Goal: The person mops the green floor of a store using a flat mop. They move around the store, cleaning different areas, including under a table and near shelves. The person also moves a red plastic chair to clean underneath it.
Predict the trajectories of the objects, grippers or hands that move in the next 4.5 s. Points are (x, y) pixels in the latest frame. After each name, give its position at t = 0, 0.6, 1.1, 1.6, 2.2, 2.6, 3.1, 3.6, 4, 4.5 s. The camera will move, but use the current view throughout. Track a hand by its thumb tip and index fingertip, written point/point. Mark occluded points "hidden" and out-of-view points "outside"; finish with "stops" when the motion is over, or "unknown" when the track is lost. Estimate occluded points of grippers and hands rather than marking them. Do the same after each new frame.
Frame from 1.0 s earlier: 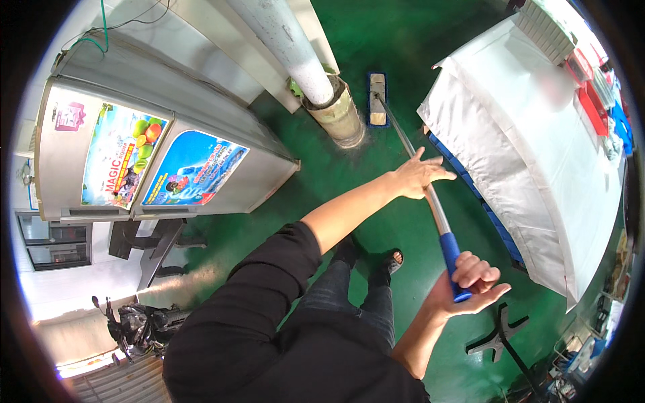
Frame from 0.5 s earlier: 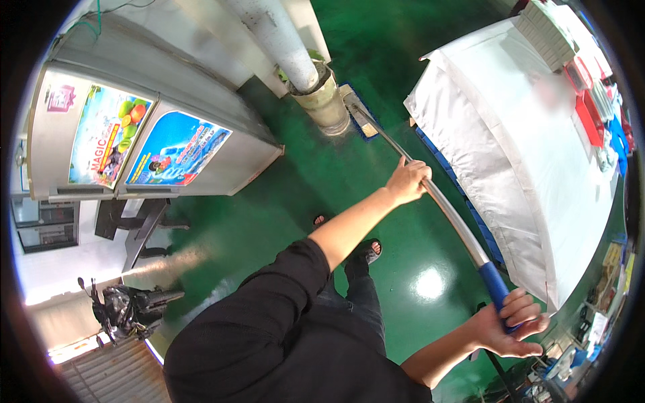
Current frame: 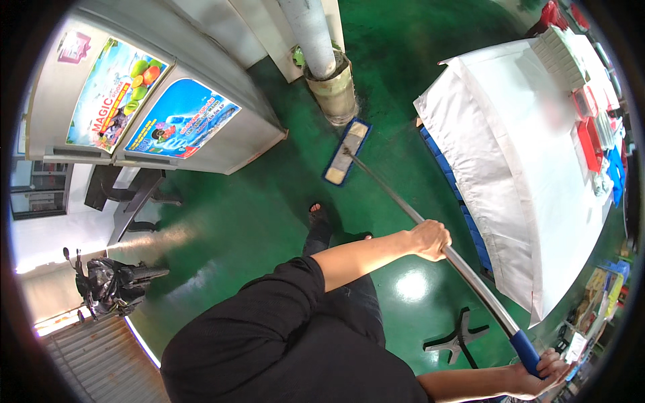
flat mop with metal pole and blue grip: (411, 213) (326, 161) (335, 165) (312, 149) (273, 96) (289, 123) (275, 100) (285, 120) (292, 119) (278, 107)
left hand: (439, 251)/(432, 246) (369, 185)/(367, 185) (382, 192)/(377, 190) (356, 170)/(347, 174) (299, 125)/(296, 123) (317, 164)/(314, 155) (297, 130)/(296, 122) (309, 161)/(311, 153) (313, 160)/(316, 146) (300, 136)/(300, 129)
right hand: (564, 368)/(573, 352) (500, 301)/(487, 301) (490, 331)/(501, 312) (413, 283)/(417, 252) (302, 173)/(313, 165) (344, 231)/(350, 223) (315, 166)/(324, 160) (314, 216)/(327, 206) (327, 220)/(336, 211) (307, 197)/(318, 186)

